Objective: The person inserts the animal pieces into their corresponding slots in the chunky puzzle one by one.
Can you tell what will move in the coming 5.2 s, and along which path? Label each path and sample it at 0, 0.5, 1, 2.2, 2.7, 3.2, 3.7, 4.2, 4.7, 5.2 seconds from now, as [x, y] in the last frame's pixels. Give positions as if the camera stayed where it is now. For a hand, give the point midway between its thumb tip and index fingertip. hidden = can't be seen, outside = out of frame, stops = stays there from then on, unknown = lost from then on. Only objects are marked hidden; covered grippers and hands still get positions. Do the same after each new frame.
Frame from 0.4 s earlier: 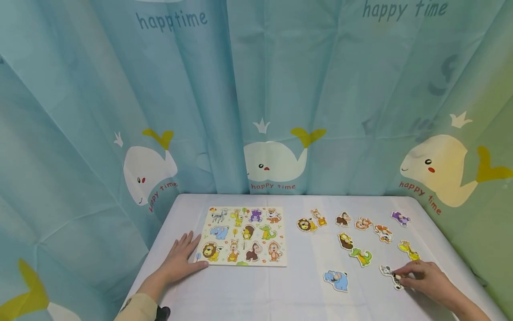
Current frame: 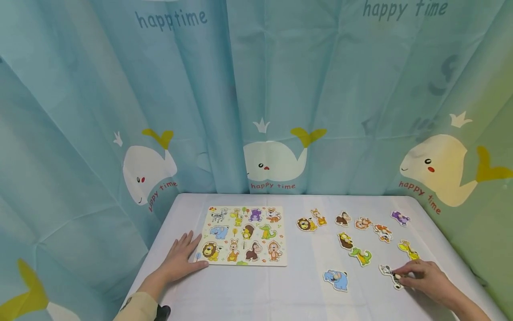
zebra puzzle piece: [393, 276] [393, 274] [371, 244] [263, 210] [238, 214] [227, 215] [219, 218] stops
right hand: [398, 279] [397, 277] [373, 247] [262, 209] [240, 212] [229, 215] [220, 217] stops

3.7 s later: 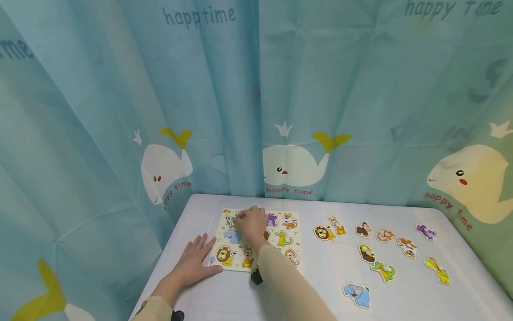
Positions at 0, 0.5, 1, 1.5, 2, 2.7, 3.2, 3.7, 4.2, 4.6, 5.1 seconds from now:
right hand: [235, 220] [233, 221] [232, 220] [232, 220] [242, 209] [286, 202] [345, 206] [389, 221] [424, 238] [440, 251] [443, 264]

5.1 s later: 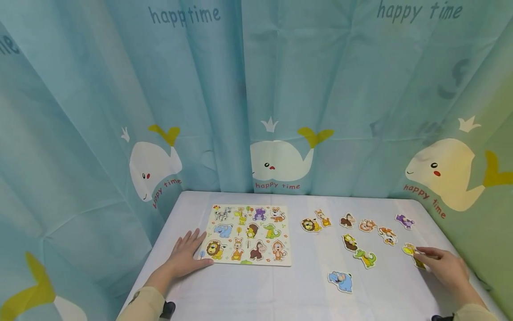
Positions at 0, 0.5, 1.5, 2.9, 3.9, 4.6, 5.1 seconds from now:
yellow giraffe puzzle piece: [414, 255] [414, 255] [413, 255] [413, 255] [397, 236] [351, 216] [318, 210]
right hand: [418, 251] [419, 252] [420, 255] [419, 255] [406, 234] [354, 216] [321, 209]

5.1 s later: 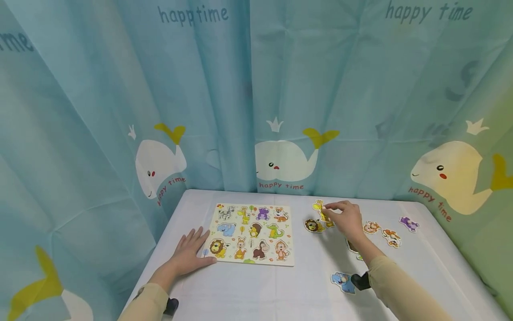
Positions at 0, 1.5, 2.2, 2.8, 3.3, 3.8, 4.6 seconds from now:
yellow giraffe puzzle piece: [321, 210] [260, 208] [249, 213] [246, 214] stops
right hand: [325, 210] [263, 207] [252, 212] [247, 214] stops

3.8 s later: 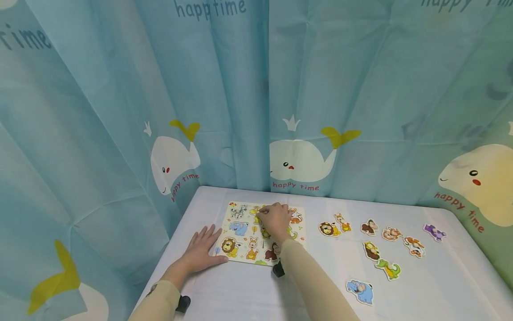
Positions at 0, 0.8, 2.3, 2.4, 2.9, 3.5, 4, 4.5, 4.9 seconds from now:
right hand: [258, 215] [258, 215] [283, 201] [285, 201] [302, 203] [339, 211] [374, 216] [396, 225] [404, 230]

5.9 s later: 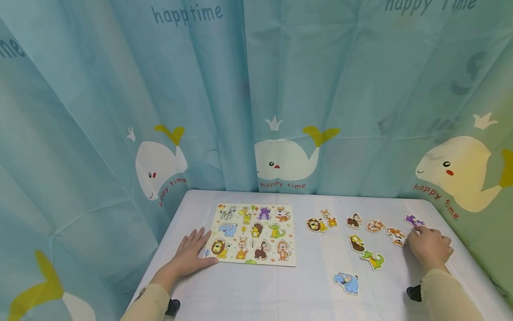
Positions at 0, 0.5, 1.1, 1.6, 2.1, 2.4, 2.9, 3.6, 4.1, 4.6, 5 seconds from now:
purple hippo puzzle piece: [414, 221] [414, 221] [414, 221] [410, 225] [410, 226] [410, 226] [409, 225] [407, 224] [405, 223] [391, 216] [364, 207]
right hand: [418, 233] [415, 231] [411, 227] [408, 239] [417, 229] [415, 227] [415, 227] [415, 228] [414, 226] [398, 217] [368, 207]

